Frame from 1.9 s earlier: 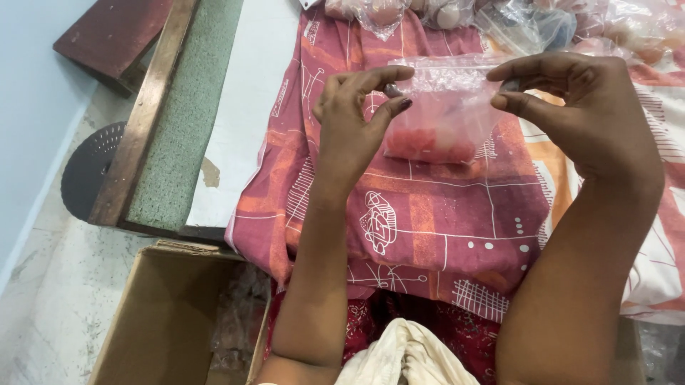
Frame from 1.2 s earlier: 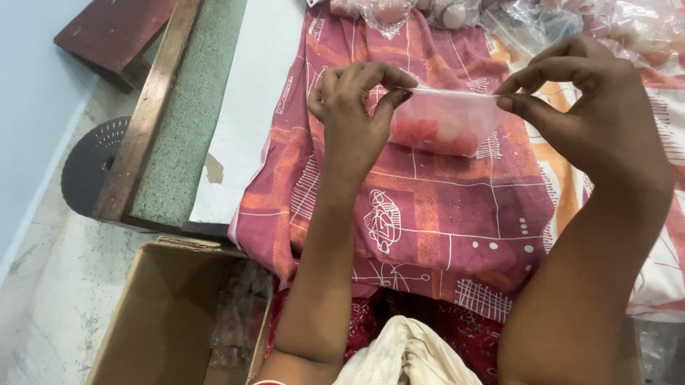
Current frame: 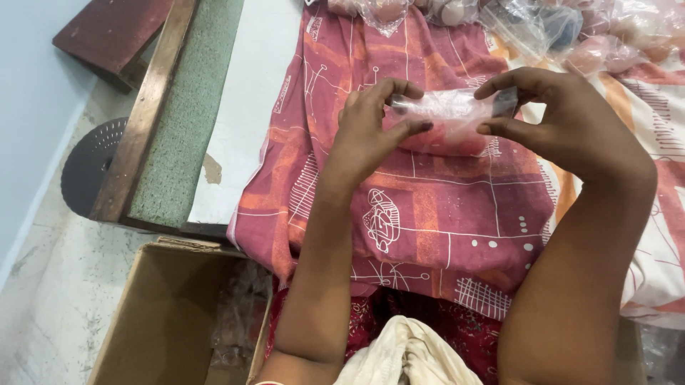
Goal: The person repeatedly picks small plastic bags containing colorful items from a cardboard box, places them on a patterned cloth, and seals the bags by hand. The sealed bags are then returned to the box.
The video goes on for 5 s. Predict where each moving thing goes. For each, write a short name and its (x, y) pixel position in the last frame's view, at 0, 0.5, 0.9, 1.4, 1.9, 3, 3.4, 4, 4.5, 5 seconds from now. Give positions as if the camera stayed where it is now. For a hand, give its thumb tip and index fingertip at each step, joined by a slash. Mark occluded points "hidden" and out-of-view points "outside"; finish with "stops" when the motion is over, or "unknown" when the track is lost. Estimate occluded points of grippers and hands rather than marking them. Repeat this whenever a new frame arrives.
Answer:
clear bag of red pieces: (449, 123) (446, 130) (441, 120) (412, 138) (282, 275) (288, 358) (298, 344) (296, 337) hidden hidden
left hand: (427, 120)/(418, 98) (421, 119)/(417, 104) (404, 96)/(401, 98) (337, 115)/(351, 104) (215, 288)/(200, 269) (268, 335)/(262, 334) (286, 328)/(284, 330) (285, 373)/(290, 380) (246, 315)/(253, 328) (375, 262)/(372, 260)
right hand: (483, 131)/(487, 96) (487, 122)/(484, 107) (490, 101)/(491, 89) (457, 76)/(453, 64) (308, 204)/(303, 209) (271, 310)/(253, 301) (273, 313)/(259, 299) (277, 313)/(265, 305) (238, 308)/(220, 307) (517, 95)/(515, 91)

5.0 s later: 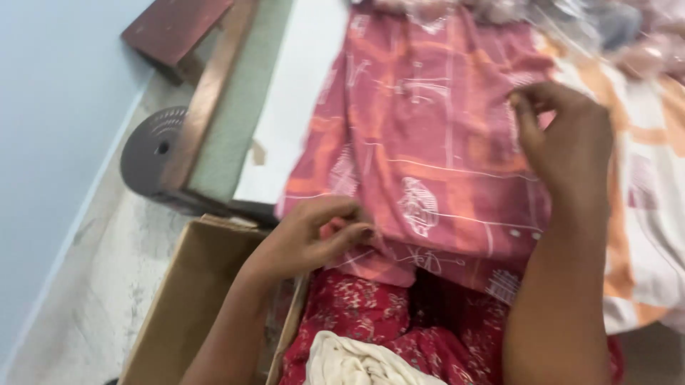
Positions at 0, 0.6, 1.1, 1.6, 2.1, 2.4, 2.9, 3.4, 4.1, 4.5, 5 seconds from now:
clear bag of blue pieces: (594, 24) (600, 8) (489, 58) (469, 97) (460, 108) (453, 113) (444, 124) (446, 124) (440, 127) stops
left hand: (367, 228)/(366, 229) (593, 51)/(595, 15) (462, 34)/(461, 36) (444, 75)/(419, 54) (468, 93)/(460, 46) (458, 86)/(451, 51) (451, 89)/(444, 71) (454, 95)/(447, 74) (451, 101)/(444, 84) stops
right hand: (512, 96)/(512, 93) outside (605, 82)/(610, 72) (532, 58)/(533, 54) (514, 70)/(520, 62) (502, 87)/(513, 73) (490, 95)/(500, 85) (482, 97)/(497, 77) (483, 97)/(499, 79) (482, 101)/(499, 82) (478, 105)/(493, 80)

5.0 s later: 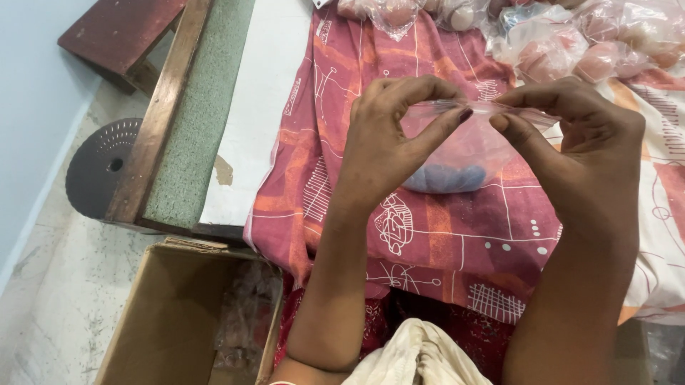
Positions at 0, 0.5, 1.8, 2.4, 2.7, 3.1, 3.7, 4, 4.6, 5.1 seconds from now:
left hand: (466, 118)/(454, 102) (465, 123)/(452, 107) (441, 117)/(431, 106) (420, 111)/(412, 99) (411, 103)/(397, 59) (413, 104)/(389, 54) (409, 106)/(391, 61) (412, 106)/(413, 78) (461, 122)/(451, 107) (465, 124)/(458, 108)
right hand: (496, 123)/(511, 97) (491, 123)/(504, 103) (489, 116)/(500, 103) (523, 116)/(538, 103) (527, 110)/(536, 101) (533, 106)/(540, 102) (512, 112)/(523, 101) (493, 120)/(511, 100) (492, 124)/(505, 106) (488, 126)/(498, 108)

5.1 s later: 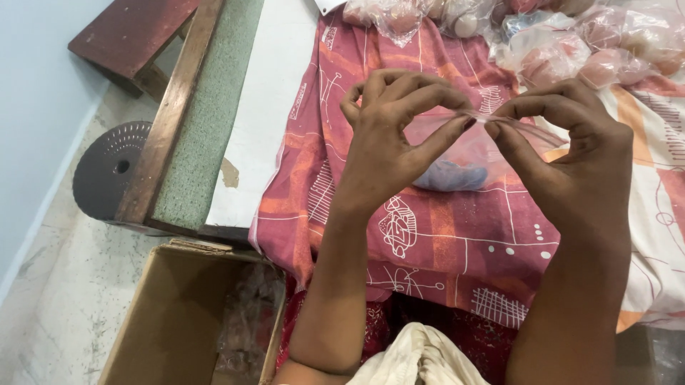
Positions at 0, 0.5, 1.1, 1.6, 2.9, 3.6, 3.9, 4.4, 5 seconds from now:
clear bag of blue pieces: (460, 155) (461, 157) (452, 152) (457, 138) (465, 136) (466, 143) (465, 149) (468, 139) (462, 139)
left hand: (469, 129)/(463, 112) (474, 129)/(466, 113) (449, 120)/(431, 110) (435, 103)/(417, 99) (432, 104)/(424, 97) (441, 125)/(438, 112) (438, 126)/(446, 112) (410, 134)/(441, 128) (439, 132)/(438, 122)
right hand: (492, 130)/(503, 113) (494, 132)/(502, 114) (494, 119)/(507, 108) (506, 149)/(524, 96) (543, 120)/(529, 107) (517, 139)/(512, 119) (526, 137)/(519, 116) (530, 137)/(516, 119) (491, 134)/(501, 111)

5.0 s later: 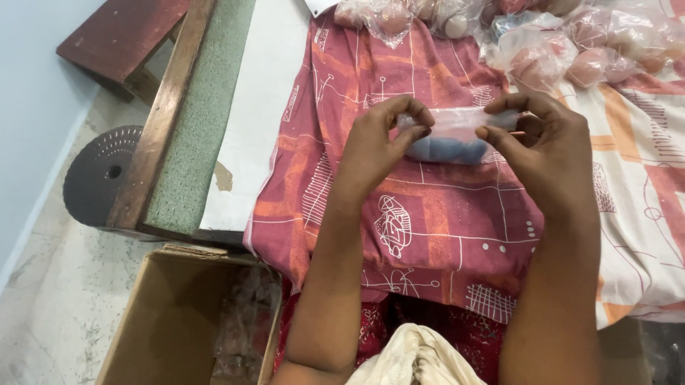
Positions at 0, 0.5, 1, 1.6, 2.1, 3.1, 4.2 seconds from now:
clear bag of blue pieces: (453, 137) (452, 142) (468, 133) (464, 125) (441, 118) outside hidden
left hand: (429, 131)/(429, 121) (433, 126)/(437, 102) (440, 124)/(450, 74) (417, 96)/(445, 106) (426, 107)/(419, 66) (249, 379)/(200, 337) (277, 308)/(270, 296)
right hand: (481, 132)/(489, 109) (481, 128)/(477, 109) (505, 117)/(506, 98) (511, 122)/(498, 103) (474, 141)/(478, 98) (239, 339)/(217, 320) (275, 290)/(271, 292)

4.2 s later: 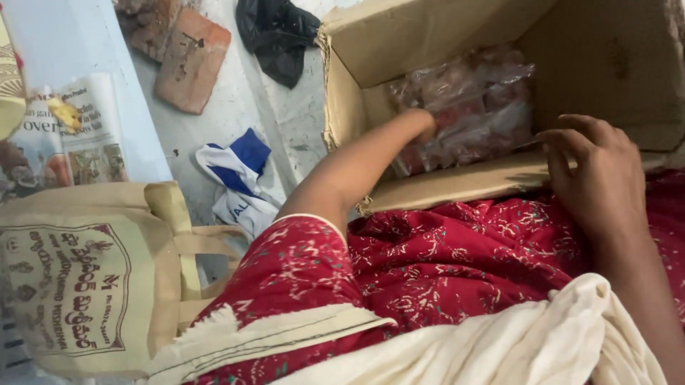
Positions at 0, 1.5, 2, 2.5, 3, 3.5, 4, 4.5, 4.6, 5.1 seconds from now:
left hand: (425, 125)/(428, 108) (508, 164)/(512, 148) outside outside unknown
right hand: (551, 148)/(544, 143) outside outside outside outside unknown

